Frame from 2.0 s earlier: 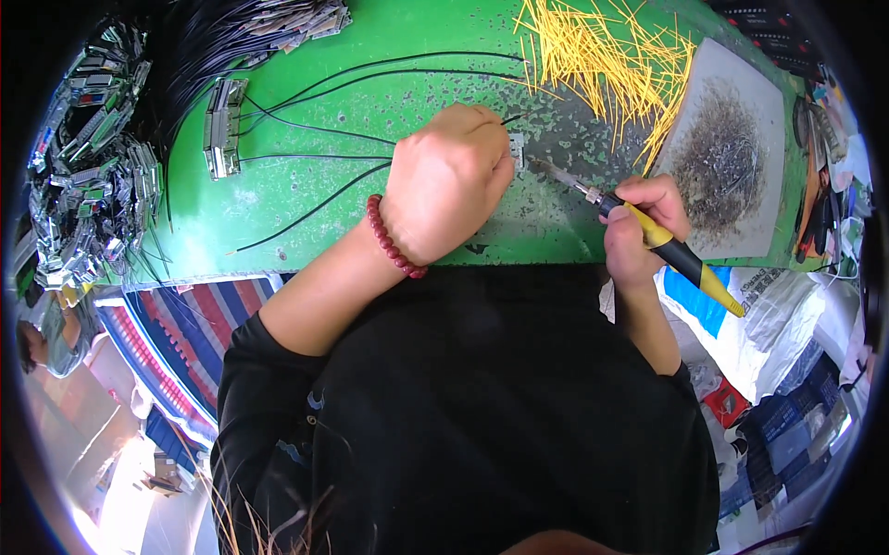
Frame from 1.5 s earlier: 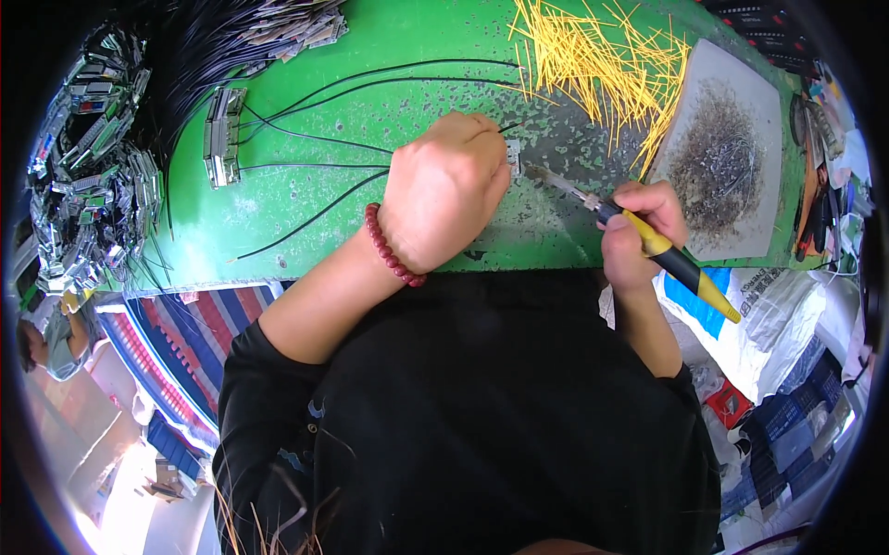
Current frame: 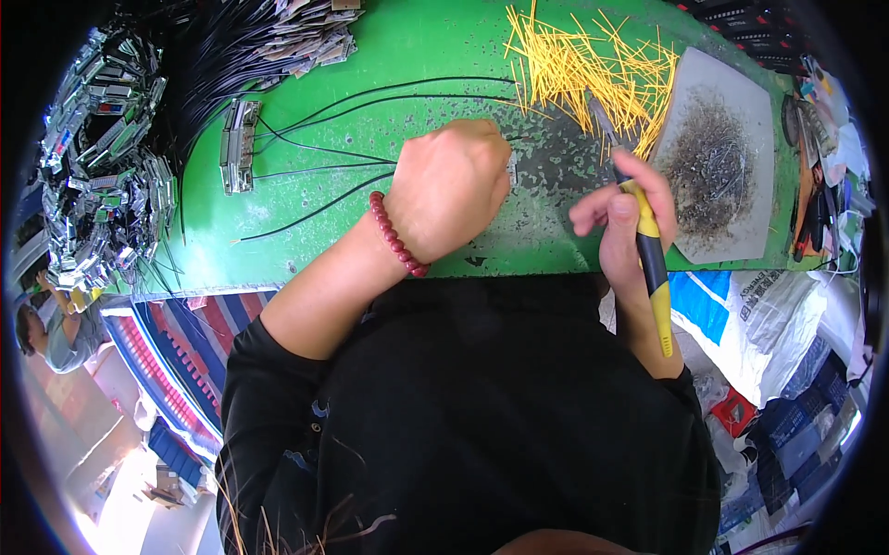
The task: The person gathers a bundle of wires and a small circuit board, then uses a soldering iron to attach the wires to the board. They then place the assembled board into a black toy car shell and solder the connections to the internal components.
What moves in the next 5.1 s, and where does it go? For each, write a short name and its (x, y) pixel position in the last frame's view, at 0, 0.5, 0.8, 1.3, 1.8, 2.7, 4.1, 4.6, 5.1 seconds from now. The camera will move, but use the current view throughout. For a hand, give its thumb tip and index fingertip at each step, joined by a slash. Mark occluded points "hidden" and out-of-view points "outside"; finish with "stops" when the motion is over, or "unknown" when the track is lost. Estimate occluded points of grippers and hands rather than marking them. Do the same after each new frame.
yellow and black soldering iron: (646, 229) (592, 167) (609, 177) (601, 182) (637, 213) (638, 230) (649, 234) (653, 229) (655, 226)
left hand: (495, 168)/(488, 168) (508, 175)/(503, 161) (506, 153)/(504, 142) (502, 160)/(497, 154) (493, 168)/(489, 166) (497, 167)/(493, 168) (497, 160)/(487, 163) (454, 95)/(451, 85) (452, 87)/(449, 68)
right hand: (616, 201)/(611, 155) (527, 131)/(542, 90) (534, 139)/(558, 100) (530, 152)/(551, 112) (618, 199)/(595, 139) (591, 210)/(604, 200) (610, 207)/(622, 196) (628, 210)/(641, 186) (630, 208)/(645, 182)

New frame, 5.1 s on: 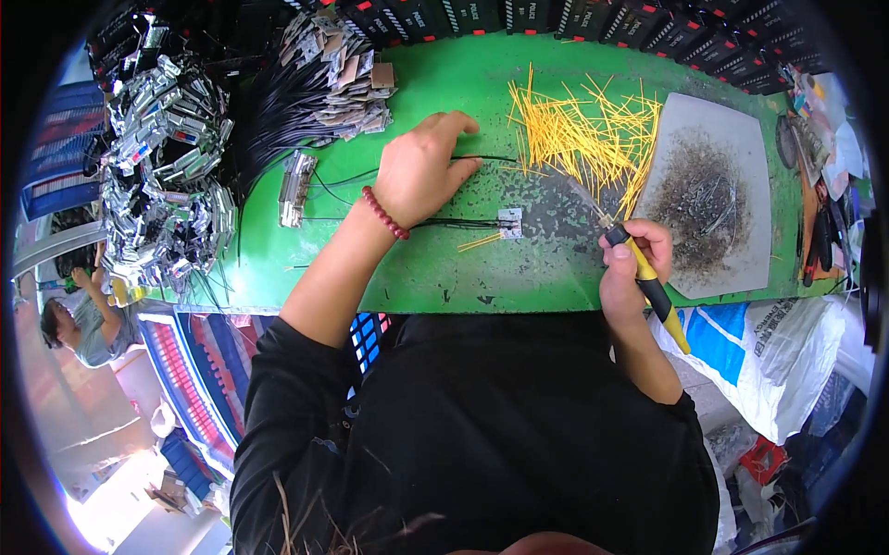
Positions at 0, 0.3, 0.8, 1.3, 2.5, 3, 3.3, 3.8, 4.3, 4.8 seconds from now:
yellow and black soldering iron: (639, 264) (628, 257) (563, 186) (562, 225) (545, 236) (577, 240) (695, 276) (741, 306) (747, 286) (642, 286)
left hand: (469, 155)/(465, 138) (465, 159)/(462, 152) (483, 219)/(486, 205) (492, 212)/(494, 201) (484, 218)/(479, 216) (501, 227)/(499, 223) (501, 228)/(501, 221) (489, 227)/(488, 226) (487, 229)/(488, 226) (501, 229)/(499, 223)
right hand: (614, 249)/(630, 226) (599, 233)/(603, 196) (521, 167)/(516, 141) (516, 204)/(522, 176) (532, 224)/(503, 212) (546, 227)/(539, 188) (698, 274)/(682, 225) (729, 270)/(736, 268) (731, 250)/(735, 245) (603, 266)/(616, 255)

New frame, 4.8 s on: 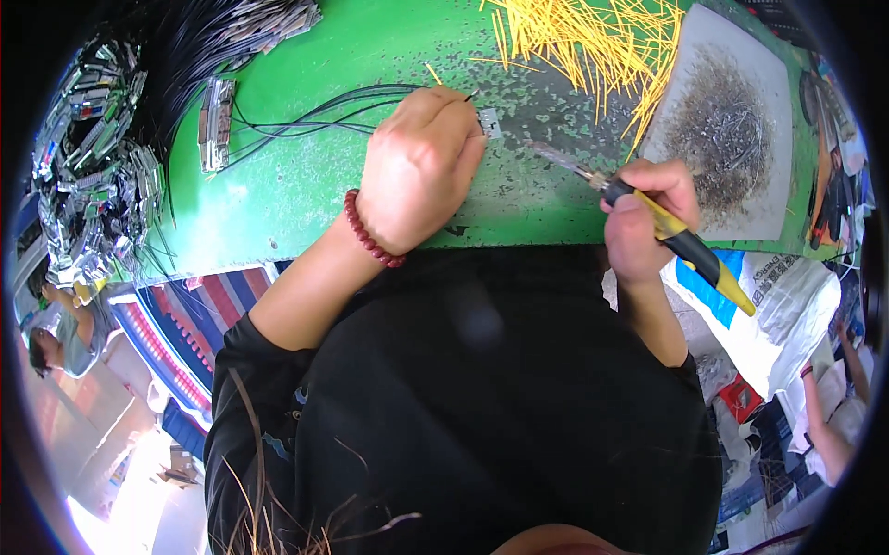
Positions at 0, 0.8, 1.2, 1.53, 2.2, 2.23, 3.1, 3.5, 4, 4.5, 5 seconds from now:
yellow and black soldering iron: (661, 225) (631, 205) (638, 206) (636, 206) (632, 202) (632, 201) (640, 200) (581, 125) (556, 120) (566, 136) (544, 133)
left hand: (472, 139)/(469, 131) (476, 135)/(473, 125) (475, 134)/(474, 124) (470, 135)/(469, 128) (469, 126)/(461, 126) (469, 126)/(461, 126) (472, 124)/(461, 125) (475, 134)/(464, 135) (476, 130)/(466, 105) (479, 125)/(467, 117) (476, 131)/(468, 126)
right hand: (612, 193)/(627, 179) (577, 183)/(594, 166) (589, 184)/(606, 168) (588, 186)/(604, 168) (589, 177)/(600, 163) (587, 177)/(599, 162) (594, 174)/(617, 156) (526, 99)/(522, 68) (507, 102)/(500, 70) (515, 107)/(517, 68) (507, 122)/(483, 81)

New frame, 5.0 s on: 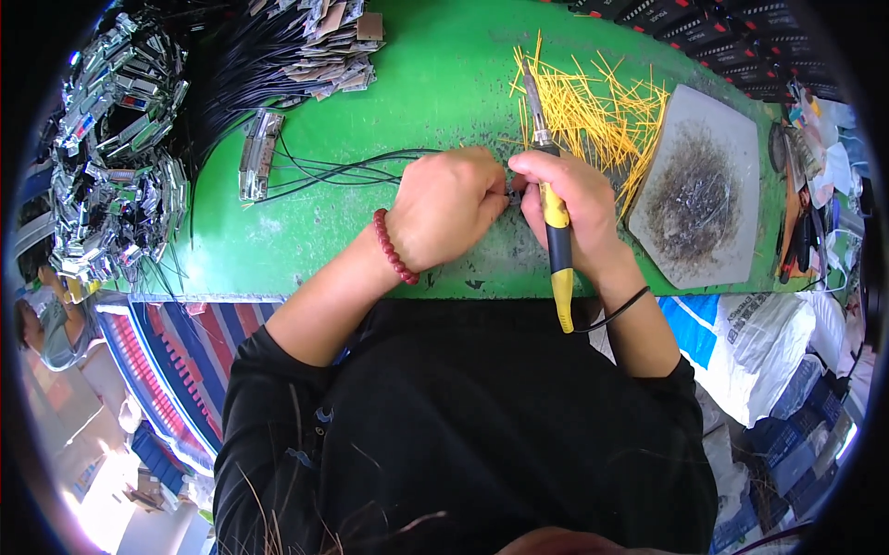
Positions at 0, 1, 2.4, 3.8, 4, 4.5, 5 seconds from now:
yellow and black soldering iron: (554, 205) (555, 193) (622, 254) (625, 252) (621, 251) (626, 252) (623, 240)
right hand: (523, 193)/(513, 161) (519, 185)/(515, 148) (584, 237)/(600, 225) (587, 234)/(602, 224) (582, 232)/(597, 220) (590, 236)/(604, 223) (582, 217)/(605, 187)

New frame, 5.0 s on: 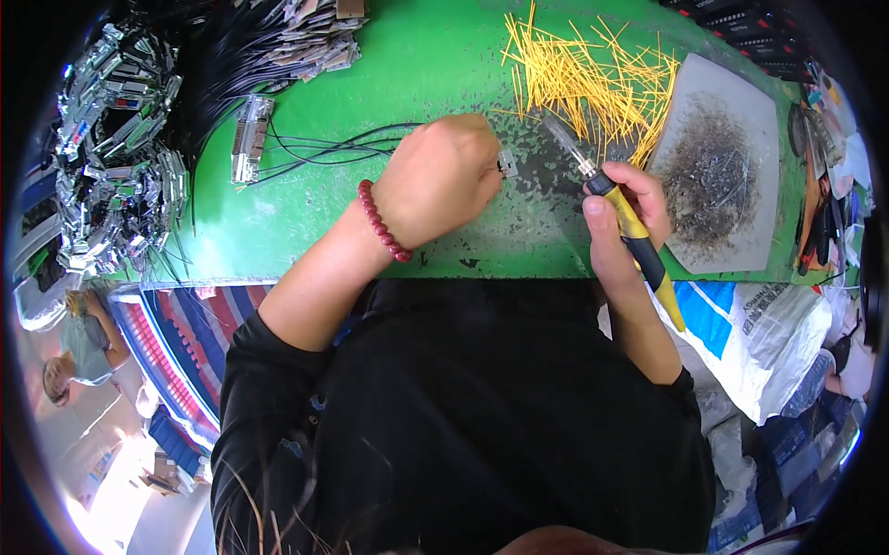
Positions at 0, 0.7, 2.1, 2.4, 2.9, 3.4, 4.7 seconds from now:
yellow and black soldering iron: (628, 225) (623, 233) (770, 128) (611, 158) (536, 21) (585, 189) (585, 195)
small circuit board: (507, 165) (519, 185) stops
black toy car shell: hidden hidden (477, 137) (470, 125) (408, 50) (415, 72) (415, 72)
right hand: (583, 199)/(608, 167) (595, 197)/(598, 162) (694, 61)/outside (604, 106)/(582, 89) outside (522, 157)/(541, 120) (530, 167)/(542, 129)

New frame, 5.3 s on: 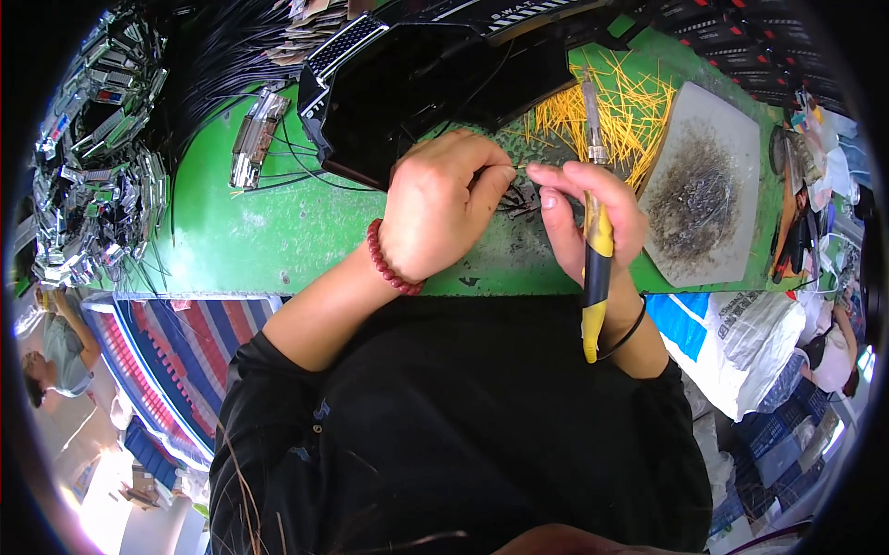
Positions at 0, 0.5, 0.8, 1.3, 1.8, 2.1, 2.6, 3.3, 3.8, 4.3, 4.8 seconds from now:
yellow and black soldering iron: (599, 226) (599, 222) (595, 222) (603, 221) (613, 227) (585, 201) (579, 216) (589, 217) (735, 307) (732, 285) (729, 291)
right hand: (545, 188)/(563, 165) (543, 187)/(563, 157) (542, 184)/(560, 159) (543, 190)/(560, 157) (559, 185)/(575, 155) (524, 179)/(550, 133) (540, 202)/(541, 166) (553, 190)/(571, 148) (734, 282)/(734, 266) (723, 252)/(727, 250) (722, 263)/(723, 260)

